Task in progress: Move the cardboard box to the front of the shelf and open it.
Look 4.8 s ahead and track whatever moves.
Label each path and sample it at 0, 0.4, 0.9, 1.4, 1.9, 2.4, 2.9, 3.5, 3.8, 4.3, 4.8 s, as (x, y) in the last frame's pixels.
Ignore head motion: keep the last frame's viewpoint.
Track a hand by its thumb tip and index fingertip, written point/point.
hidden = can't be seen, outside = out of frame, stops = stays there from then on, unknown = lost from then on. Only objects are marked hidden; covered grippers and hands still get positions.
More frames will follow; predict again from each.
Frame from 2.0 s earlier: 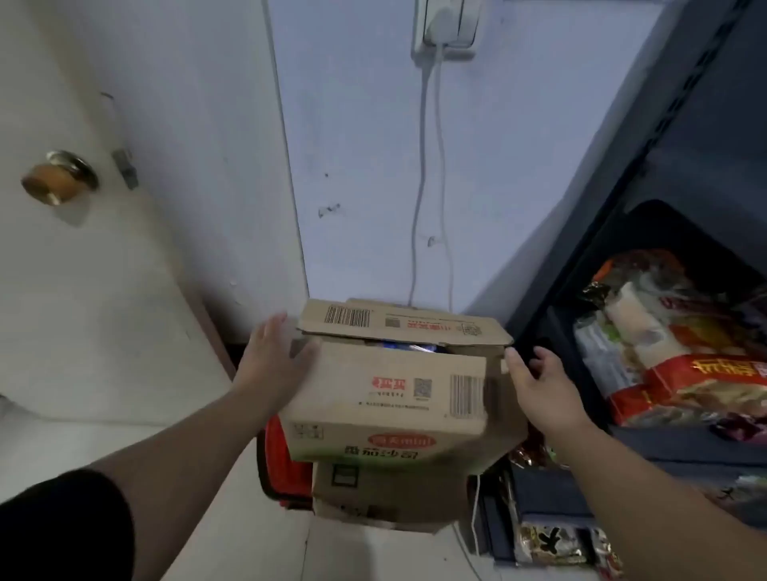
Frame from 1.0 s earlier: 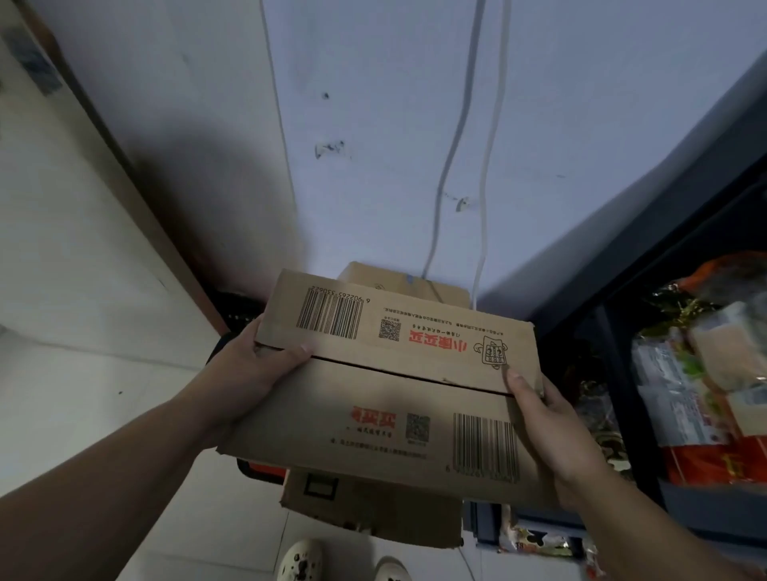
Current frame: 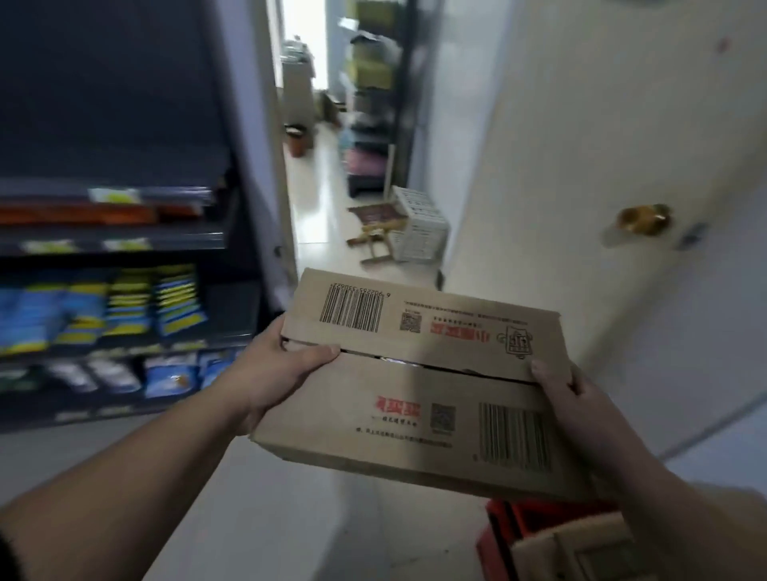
brown cardboard box: (419, 383) (38, 397) outside outside outside outside outside outside outside outside outside
left hand: (339, 349)/(328, 324) outside outside outside outside outside outside outside outside outside outside
right hand: (537, 360)/(531, 359) (140, 328)/(148, 329) outside outside outside outside outside outside outside outside outside

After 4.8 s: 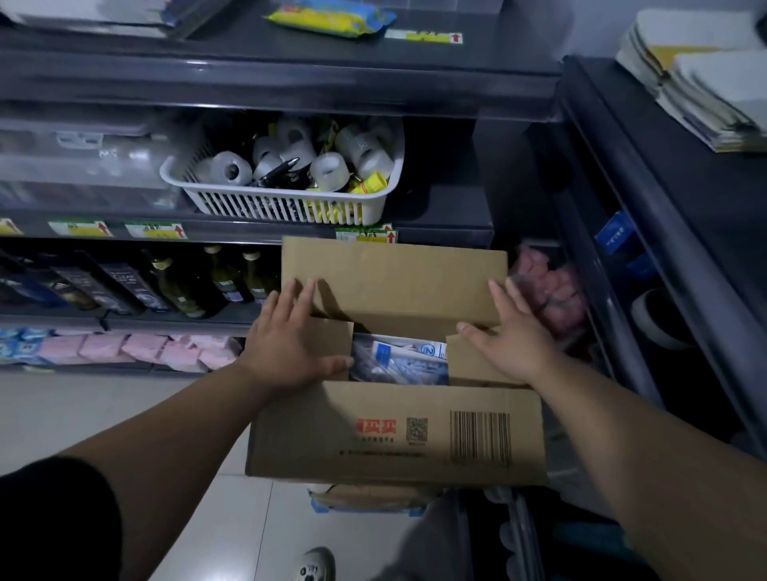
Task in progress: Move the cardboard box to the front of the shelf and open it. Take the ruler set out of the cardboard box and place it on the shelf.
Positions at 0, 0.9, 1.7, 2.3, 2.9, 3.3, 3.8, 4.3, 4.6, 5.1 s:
brown cardboard box: (398, 371) (382, 395) (389, 439) (378, 427) (376, 415) (377, 416) (382, 416) (388, 423) (394, 422) (376, 413)
left hand: (349, 356)/(308, 274) (379, 411)/(380, 396) (339, 528)/(348, 426) (362, 493)/(319, 397) (353, 505)/(329, 391) (356, 509)/(327, 392) (362, 476)/(328, 385) (370, 484)/(342, 398) (382, 516)/(348, 402) (351, 520)/(331, 433)
right hand: (459, 325)/(490, 278) (438, 406)/(453, 398) (438, 492)/(446, 455) (450, 447)/(470, 404) (479, 432)/(474, 365) (467, 434)/(470, 362) (465, 442)/(459, 364) (472, 440)/(454, 382) (526, 449)/(564, 400) (447, 494)/(520, 403)

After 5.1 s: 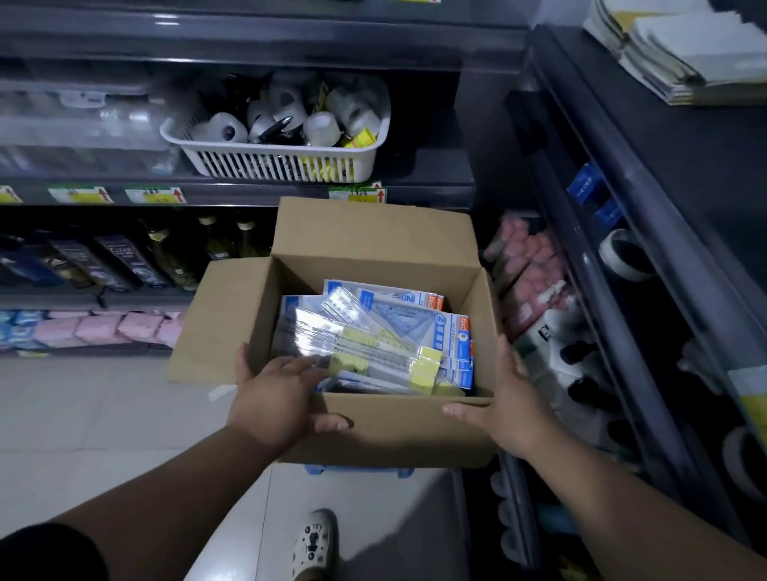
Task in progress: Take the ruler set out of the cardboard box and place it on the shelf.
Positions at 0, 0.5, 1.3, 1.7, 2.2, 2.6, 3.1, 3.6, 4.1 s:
clear rulers in yellow-tabbed sleeves: (366, 352) (366, 352) (376, 339) (326, 303) (322, 301) (342, 237) outside outside outside
clear rulers in yellow-tabbed sleeves: hidden hidden (392, 359) (367, 343) (363, 348) (436, 261) outside outside outside
left hand: (358, 417)/(334, 365) (343, 353)/(348, 307) (348, 338)/(348, 331) (328, 310)/(327, 303) (323, 310)/(326, 301) (343, 257)/(352, 239) outside outside outside
right hand: (441, 407)/(503, 331) (393, 360)/(404, 324) (423, 320)/(438, 306) (374, 357)/(390, 319) (374, 357)/(375, 343) (425, 282)/(422, 275) outside outside outside

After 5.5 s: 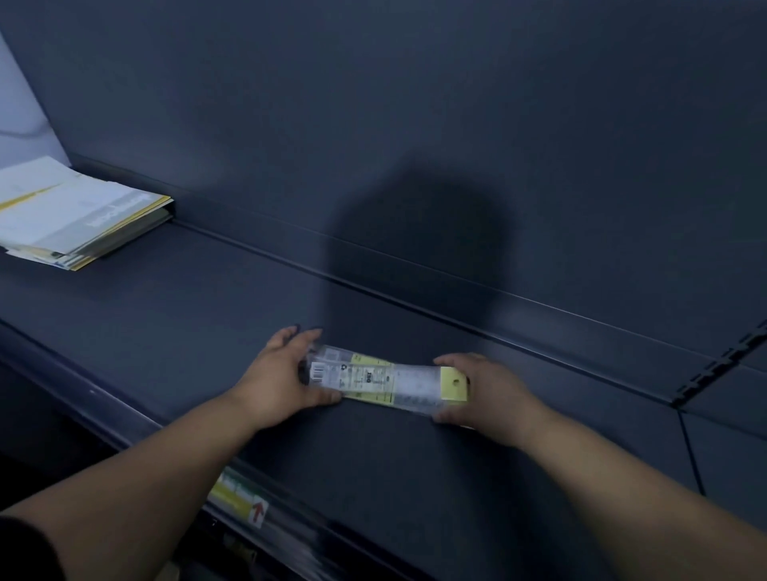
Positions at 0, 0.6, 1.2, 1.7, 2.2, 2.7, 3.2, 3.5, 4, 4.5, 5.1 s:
clear rulers in yellow-tabbed sleeves: (378, 386) (393, 377) stops
blue-and-white triangle ruler packets: outside outside outside outside outside outside outside outside outside outside (189, 347)
blue-and-white triangle ruler packets: hidden hidden hidden hidden outside outside outside outside outside outside (369, 319)
left hand: (341, 394)/(323, 322) (269, 408)/(247, 376) outside outside outside outside outside outside outside outside (186, 330)/(169, 322)
right hand: (432, 417)/(433, 355) (340, 421)/(336, 368) outside outside outside outside outside outside outside (42, 493)/(46, 473) (385, 309)/(396, 297)

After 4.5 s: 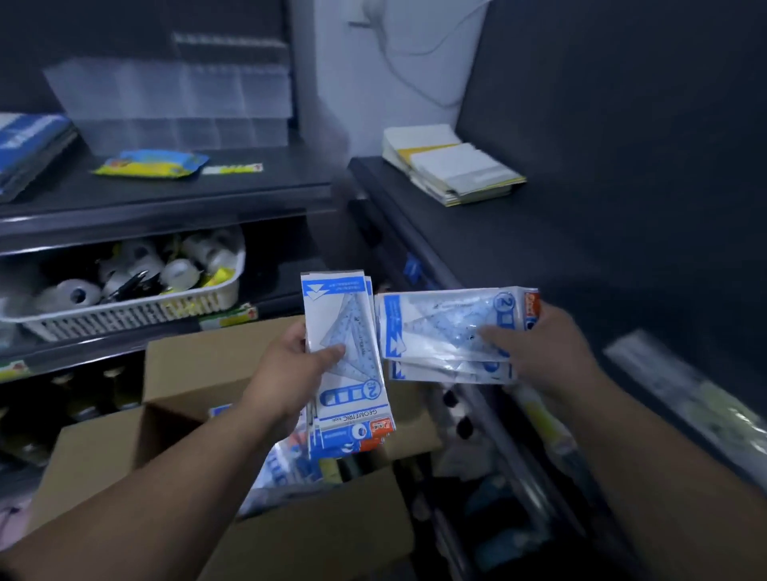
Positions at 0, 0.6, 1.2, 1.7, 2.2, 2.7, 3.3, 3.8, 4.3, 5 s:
blue-and-white triangle ruler packets: (345, 363) (563, 293) (530, 291) (535, 281) (539, 285) (554, 297) (542, 297) (543, 302) (556, 293) (566, 286)
blue-and-white triangle ruler packets: (455, 334) outside (687, 318) (614, 309) (643, 283) (605, 278) (546, 285) (546, 294) (558, 285) (560, 285)
left hand: (343, 348)/(338, 329) (593, 281)/(580, 269) (537, 268)/(528, 237) (538, 301)/(527, 253) (570, 304)/(537, 269) (566, 274)/(554, 267) (537, 274)/(520, 260) (555, 312)/(543, 261) (558, 297)/(547, 271) (220, 499)/(208, 456)
right hand: (479, 331)/(485, 321) outside (721, 317)/(724, 315) (643, 315)/(645, 300) (665, 296)/(674, 283) (625, 287)/(629, 284) (571, 297)/(589, 319) (575, 307)/(589, 296) (600, 313)/(598, 295) (347, 446)/(337, 406)

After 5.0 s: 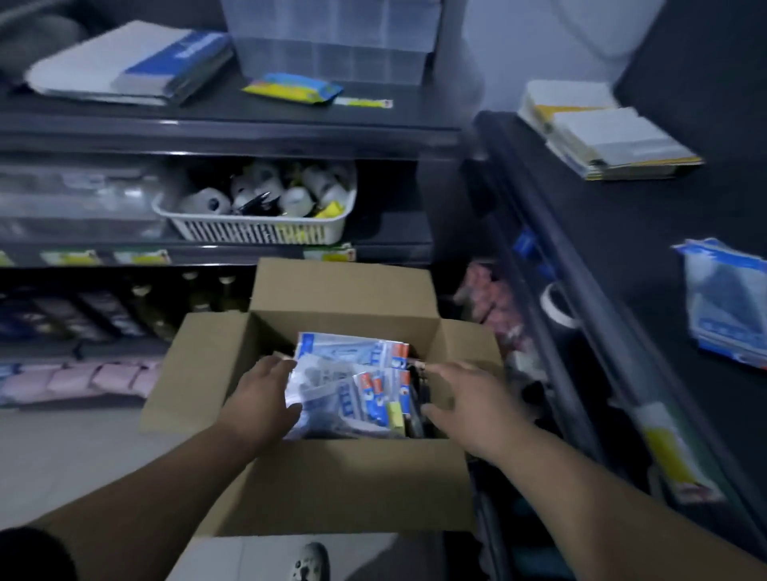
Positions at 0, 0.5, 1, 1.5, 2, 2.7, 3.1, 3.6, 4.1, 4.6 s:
blue-and-white triangle ruler packets: (342, 401) (332, 403) (331, 392) (295, 352) (286, 337) (311, 340) (362, 323) (599, 325) outside (712, 288)
left hand: (297, 412)/(293, 372) (320, 394)/(328, 362) (317, 397)/(308, 392) (289, 354)/(288, 348) (280, 332)/(278, 321) (311, 333)/(321, 322) (362, 324)/(367, 299) (573, 346)/(568, 330) (766, 379)/(755, 345) (700, 250)/(737, 237)
right hand: (423, 405)/(420, 363) (369, 396)/(374, 370) (360, 361)/(361, 366) (343, 407)/(347, 365) (366, 361)/(371, 353) (355, 335)/(324, 305) (381, 312)/(372, 299) (625, 322)/(617, 306) outside (727, 298)/(743, 303)

